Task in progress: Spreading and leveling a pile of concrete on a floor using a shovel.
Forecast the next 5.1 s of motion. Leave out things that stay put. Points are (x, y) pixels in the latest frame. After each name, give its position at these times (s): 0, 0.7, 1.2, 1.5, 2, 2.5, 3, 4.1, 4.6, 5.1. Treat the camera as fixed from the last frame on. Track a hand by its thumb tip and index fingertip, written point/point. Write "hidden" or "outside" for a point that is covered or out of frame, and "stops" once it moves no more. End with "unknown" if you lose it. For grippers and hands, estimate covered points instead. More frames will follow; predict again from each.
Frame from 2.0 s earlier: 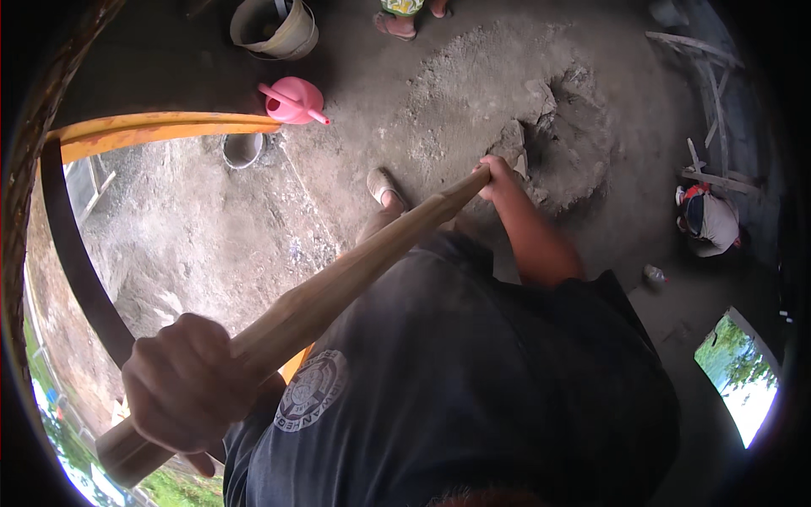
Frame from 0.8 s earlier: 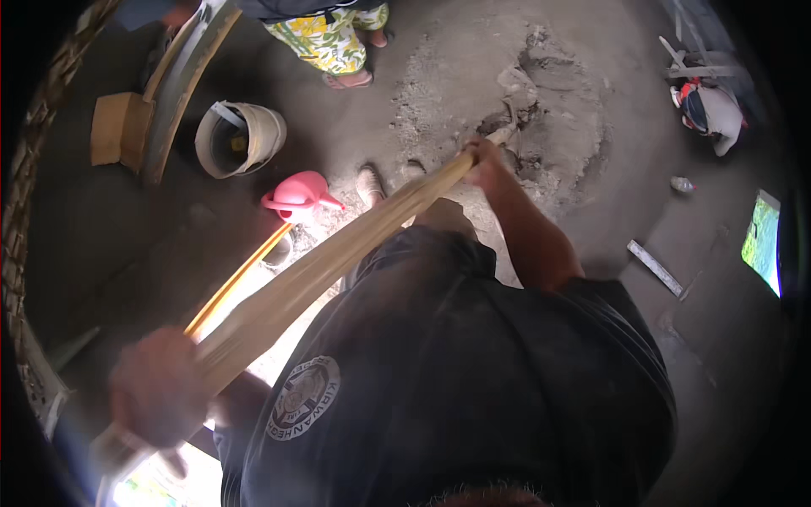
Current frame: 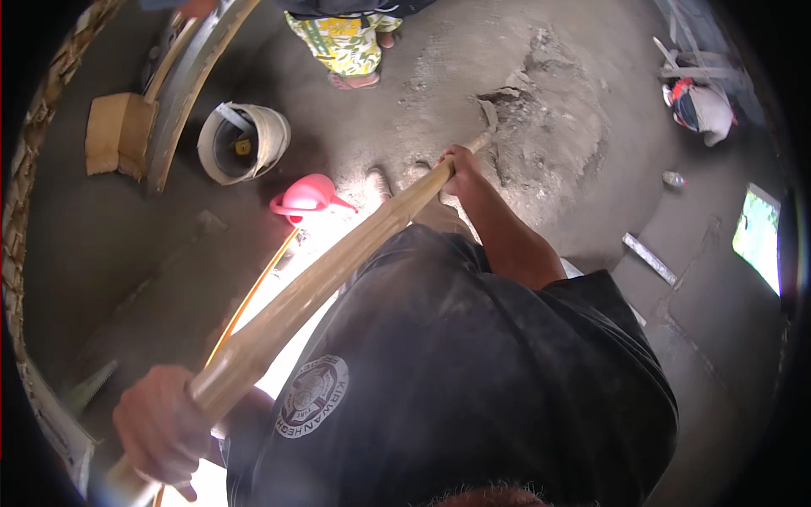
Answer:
long wooden-handled shovel (hoe): (332, 269) (480, 170) outside outside outside outside hidden hidden hidden hidden
right hand: (446, 149)/(446, 154) (518, 122)/(514, 124) (528, 85)/(527, 85) (526, 74)/(525, 74) (540, 58)/(537, 58) (552, 41)/(546, 42) (540, 3)/(534, 4) outside outside outside

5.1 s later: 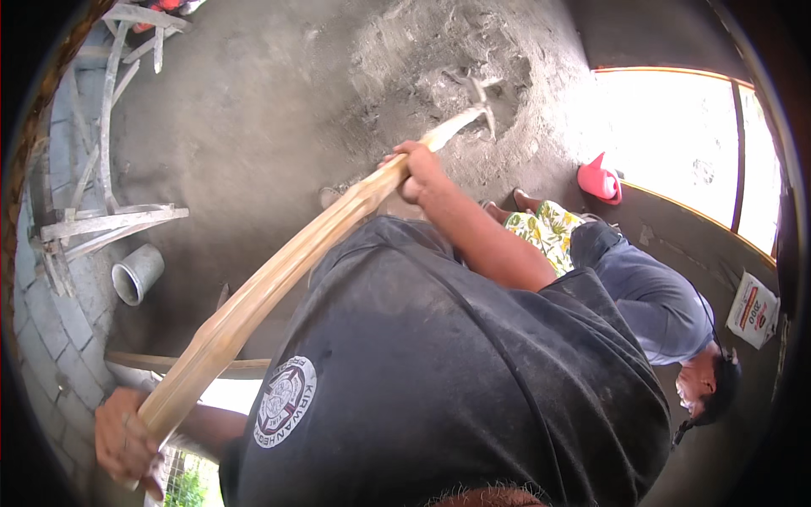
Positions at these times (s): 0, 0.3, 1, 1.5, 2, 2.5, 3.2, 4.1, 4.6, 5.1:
long wooden-handled shovel (hoe): (310, 243) (360, 235) (364, 239) (347, 222) (232, 253) (187, 148) (179, 30) outside hidden hidden
left hand: (147, 492)/(139, 477) (278, 427)/(241, 391) outside (273, 401)/(247, 374) (148, 455)/(132, 429) (27, 311)/(25, 286) unknown
right hand: (398, 148)/(397, 151) (444, 134)/(443, 137) (404, 151)/(402, 155) (420, 110)/(418, 114) (338, 133)/(339, 136) (357, 84)/(357, 86) (341, 29)/(339, 33) (414, 8)/(410, 9) outside outside

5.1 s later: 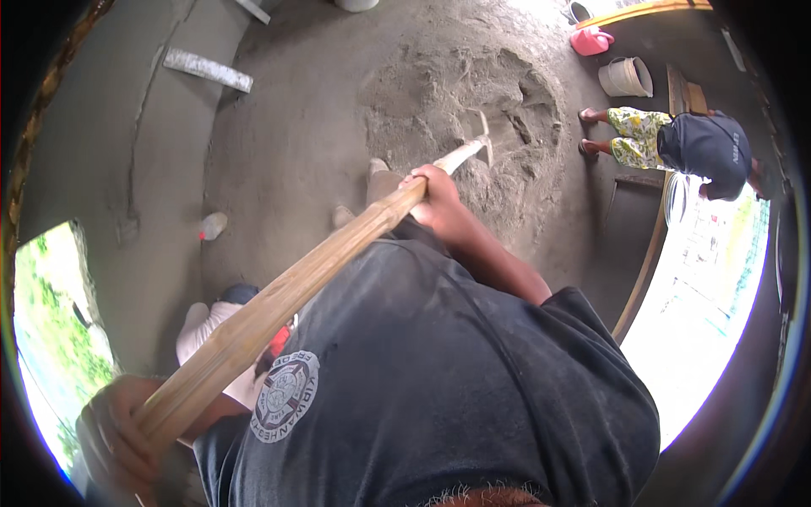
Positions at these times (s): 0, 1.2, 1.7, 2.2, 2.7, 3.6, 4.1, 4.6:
long wooden-handled shovel (hoe): (323, 264) outside outside outside outside outside outside outside
right hand: (415, 172)/(416, 171) (383, 41)/(381, 49) (480, 70)/(476, 73) outside (523, 3)/(522, 2) outside (521, 44)/(520, 45) (451, 24)/(448, 27)

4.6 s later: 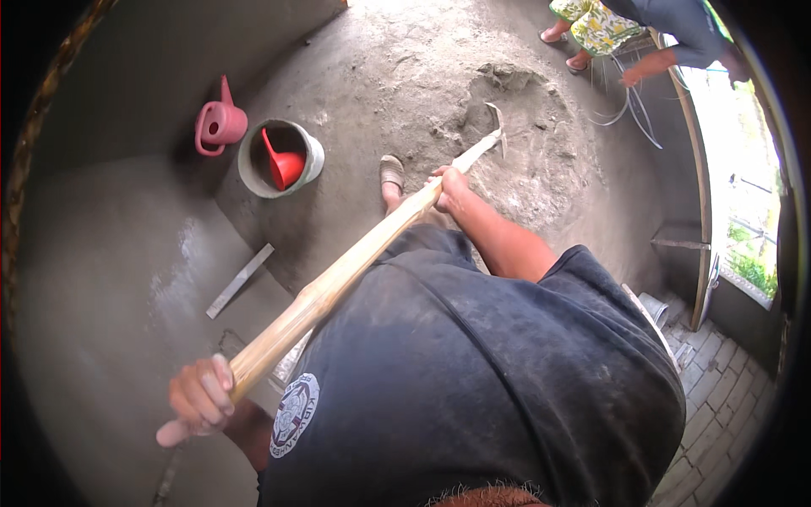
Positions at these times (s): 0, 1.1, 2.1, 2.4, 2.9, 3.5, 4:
long wooden-handled shovel (hoe): (355, 261) (697, 397) (668, 336) (684, 329) (686, 316) (684, 281) (709, 295)
left hand: (160, 433)/(200, 425) (703, 388)/(711, 393) (630, 291)/(632, 286) (655, 299)/(657, 295) (665, 294)/(667, 292) (644, 236)/(646, 236) (686, 263)/(688, 263)
right hand: (435, 172)/(436, 174) (674, 385)/(699, 367) (693, 380)/(699, 376) (701, 382)/(707, 377) (709, 372)/(708, 366) (707, 330)/(713, 319) (725, 362)/(729, 349)

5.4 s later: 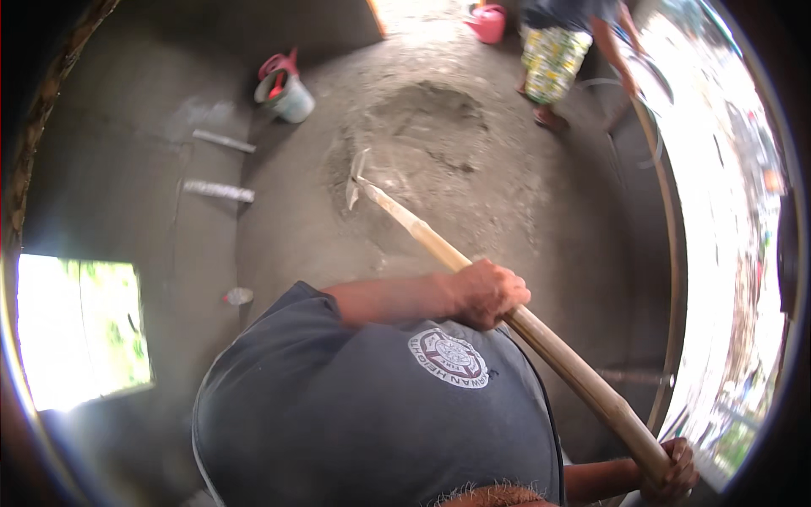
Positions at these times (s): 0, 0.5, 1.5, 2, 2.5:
long wooden-handled shovel (hoe): (520, 319) (393, 215) (157, 208) (145, 133) (170, 67)
left hand: (507, 311)/(510, 305) (335, 232)/(334, 225) (198, 211)/(193, 213) (174, 132)/(170, 135) (192, 71)/(189, 73)
right hand: (681, 480)/(671, 485) (585, 236)/(576, 167) (416, 175)/(419, 178) (383, 184)/(386, 187) (347, 75)/(350, 77)

